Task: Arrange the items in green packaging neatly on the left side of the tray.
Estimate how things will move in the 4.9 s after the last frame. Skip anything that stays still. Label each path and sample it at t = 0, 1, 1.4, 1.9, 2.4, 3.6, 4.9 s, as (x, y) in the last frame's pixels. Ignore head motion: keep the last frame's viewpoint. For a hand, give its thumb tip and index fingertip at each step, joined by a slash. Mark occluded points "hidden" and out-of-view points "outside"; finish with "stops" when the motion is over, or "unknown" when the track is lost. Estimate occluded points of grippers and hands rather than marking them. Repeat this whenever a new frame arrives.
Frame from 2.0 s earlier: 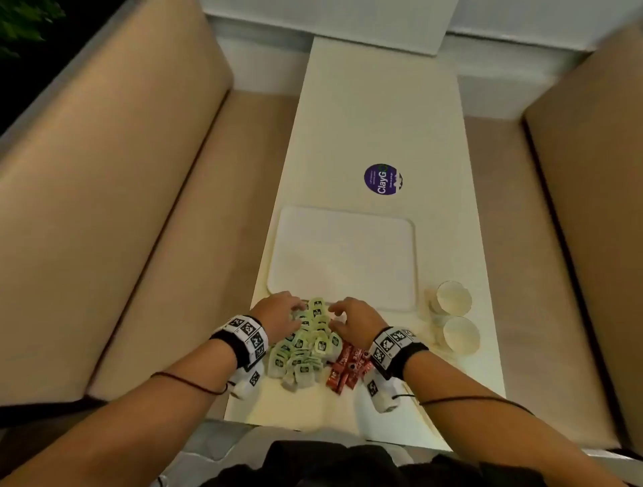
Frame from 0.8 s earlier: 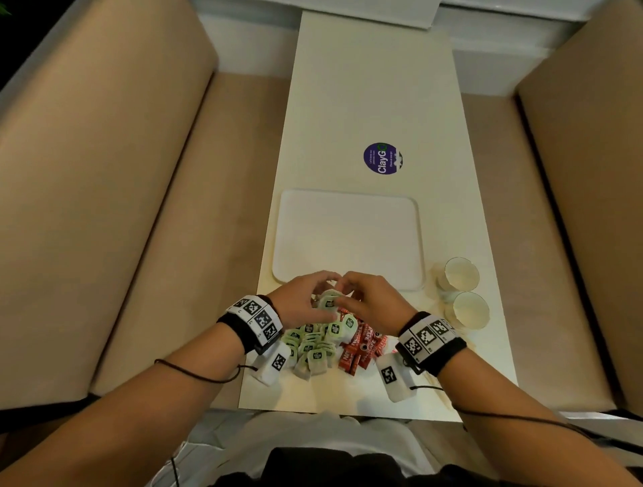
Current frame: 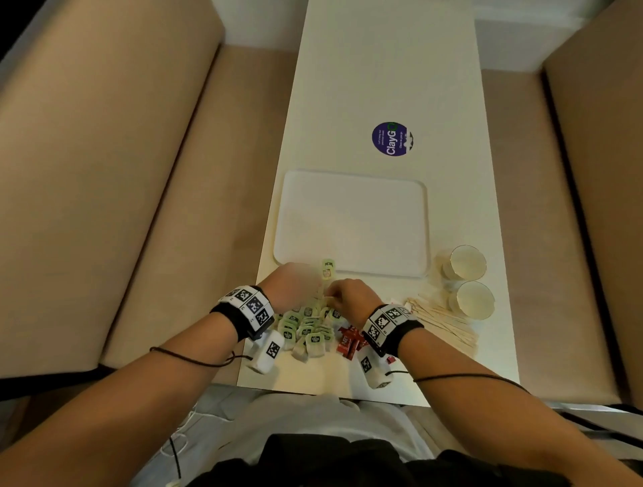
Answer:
green tea bag: hidden (333, 230) (305, 196) (301, 165) (293, 162) (292, 151) (292, 151)
green tea bag: hidden hidden (293, 193) (277, 180) (283, 176) (295, 172) (309, 160)
left hand: (317, 282)/(318, 288) (327, 236)/(327, 234) (300, 206)/(296, 200) (278, 186)/(277, 184) (280, 182)/(278, 181) (291, 175)/(288, 175) (291, 173)/(282, 162)
right hand: (328, 300)/(327, 300) (343, 232)/(345, 222) (311, 214)/(312, 220) (309, 179)/(310, 186) (301, 177)/(304, 184) (299, 179)/(298, 184) (307, 165)/(318, 170)

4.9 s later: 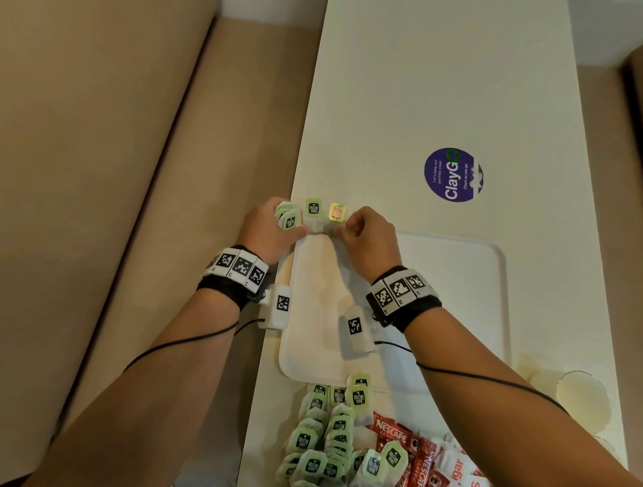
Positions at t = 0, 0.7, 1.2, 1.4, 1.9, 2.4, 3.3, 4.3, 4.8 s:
green tea bag: hidden (317, 227) (325, 228) (357, 213) stops
green tea bag: hidden hidden (295, 226) (293, 226) (300, 218) (305, 228) (313, 231) (310, 224) (312, 222)
green tea bag: hidden hidden hidden hidden hidden hidden (280, 251) (274, 244) (296, 242)
left hand: (308, 230)/(295, 212) (312, 241)/(315, 223) (321, 243)/(319, 226) (311, 238)/(311, 233) (312, 229)/(314, 231) (315, 245)/(318, 224) (311, 243)/(305, 243) (279, 251)/(287, 242) (304, 250)/(300, 235)
right hand: (333, 222)/(348, 229) (328, 220)/(323, 206) (330, 238)/(329, 247) (361, 221)/(361, 233) (362, 228)/(363, 238) (352, 228)/(361, 242) (320, 235)/(324, 244) (317, 234)/(324, 253) (312, 254)/(310, 257)

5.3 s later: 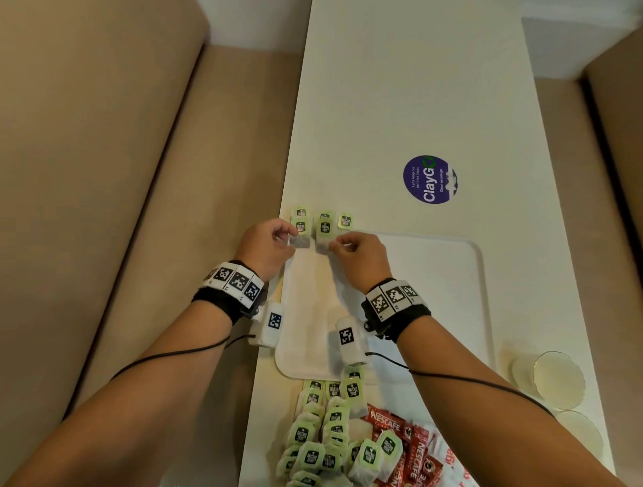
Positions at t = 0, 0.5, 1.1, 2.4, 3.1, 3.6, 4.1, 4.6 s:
green tea bag: hidden hidden hidden (365, 414) (400, 407) (372, 373) (366, 353) (369, 304)
green tea bag: hidden hidden hidden hidden hidden hidden (341, 333) (326, 305)
left hand: (290, 250)/(297, 237) (294, 242)/(302, 238) (295, 241)/(301, 236) (338, 428)/(333, 426) (336, 370)/(341, 380) (355, 346)/(360, 344) (351, 352)/(350, 337) (332, 316)/(334, 308)
right hand: (335, 243)/(333, 247) (329, 241)/(328, 248) (329, 237)/(335, 250) (362, 407)/(362, 397) (393, 392)/(391, 395) (373, 358)/(363, 357) (368, 363)/(370, 370) (373, 313)/(375, 321)

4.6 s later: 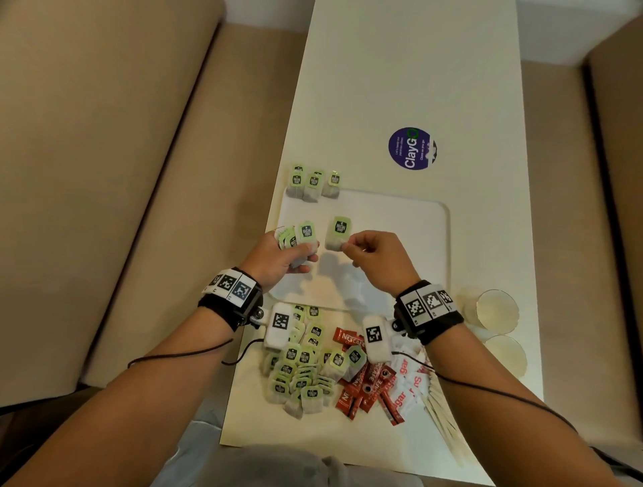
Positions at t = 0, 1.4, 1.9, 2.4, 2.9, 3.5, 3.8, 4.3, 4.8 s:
green tea bag: (339, 232) (332, 183) (331, 177) stops
green tea bag: (306, 235) (313, 196) (303, 198) (295, 183) (293, 185) (292, 178) stops
green tea bag: hidden hidden hidden hidden (270, 199) (302, 199) (329, 191) (324, 186) (313, 187)
green tea bag: hidden hidden hidden hidden hidden (269, 199) (268, 192) (275, 184) (277, 184)
left hand: (312, 245)/(314, 240) (310, 200)/(312, 197) (299, 198)/(300, 197) (268, 200)/(271, 197) (272, 207)/(279, 201) (287, 210)/(287, 206) (282, 206)/(280, 202) (290, 198)/(285, 197) (290, 200)/(287, 197)
right hand: (344, 245)/(346, 252) (339, 191)/(348, 194) (308, 209)/(310, 219) (301, 195)/(301, 206) (296, 197)/(304, 212) (303, 206)/(308, 215) (332, 197)/(333, 205) (328, 194)/(335, 209) (315, 198)/(318, 203)

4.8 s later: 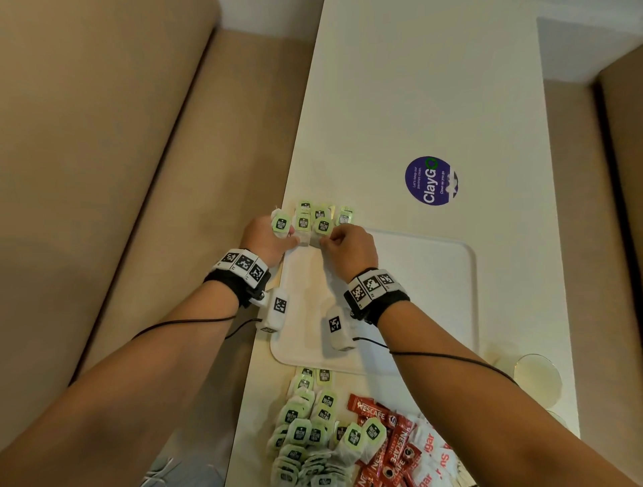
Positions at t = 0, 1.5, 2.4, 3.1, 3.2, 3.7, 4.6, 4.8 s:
green tea bag: (281, 224) (335, 240) (340, 227) stops
green tea bag: hidden (300, 240) (308, 235) (316, 244) (313, 243) (299, 239) stops
left hand: (296, 242)/(293, 239) (312, 255)/(314, 244) (311, 242)/(323, 242) (304, 248)/(307, 246) (302, 249)/(304, 244) (283, 263)/(278, 246) (302, 245)/(301, 228) (299, 245)/(301, 229)
right hand: (325, 240)/(329, 246) (338, 245)/(337, 255) (346, 236)/(358, 237) (326, 241)/(324, 246) (314, 248)/(317, 252) (301, 248)/(308, 263) (340, 244)/(342, 242) (339, 242)/(342, 247)

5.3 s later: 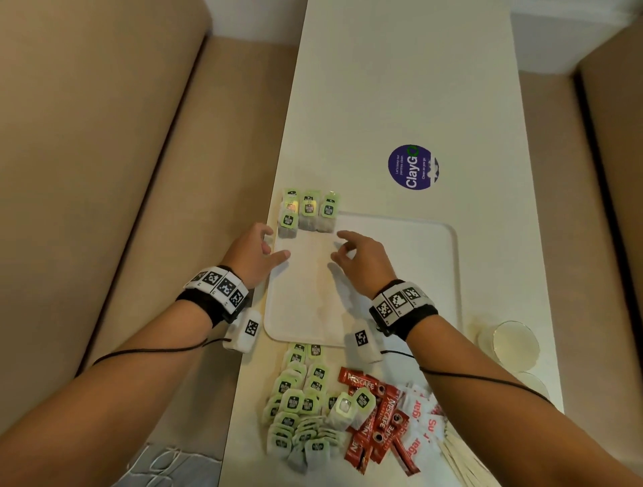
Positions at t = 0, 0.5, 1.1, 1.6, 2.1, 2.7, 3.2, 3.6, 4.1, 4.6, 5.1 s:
green tea bag: hidden hidden (320, 381) (328, 385) (340, 366) (330, 328) (326, 321) (312, 283) (309, 226) stops
bunch of green tea bags: hidden (298, 358) (298, 358) (306, 362) (309, 336) (304, 310) (298, 304) (285, 273) (262, 255) (271, 255) (286, 253)
left hand: (288, 251)/(273, 234) (288, 361)/(274, 357) (295, 378)/(290, 363) (299, 373)/(296, 370) (309, 344)/(309, 344) (322, 333)/(327, 316) (317, 324)/(316, 312) (297, 284)/(298, 276) (272, 253)/(276, 255) (274, 252)/(279, 253) (292, 250)/(294, 251)
right hand: (335, 252)/(339, 233) (328, 358)/(329, 346) (319, 389)/(333, 384) (332, 382)/(340, 380) (345, 362)/(346, 364) (342, 323)/(342, 314) (333, 325)/(339, 326) (318, 290)/(326, 299) (312, 233)/(316, 242) (309, 229)/(318, 238) (301, 261)/(305, 270)

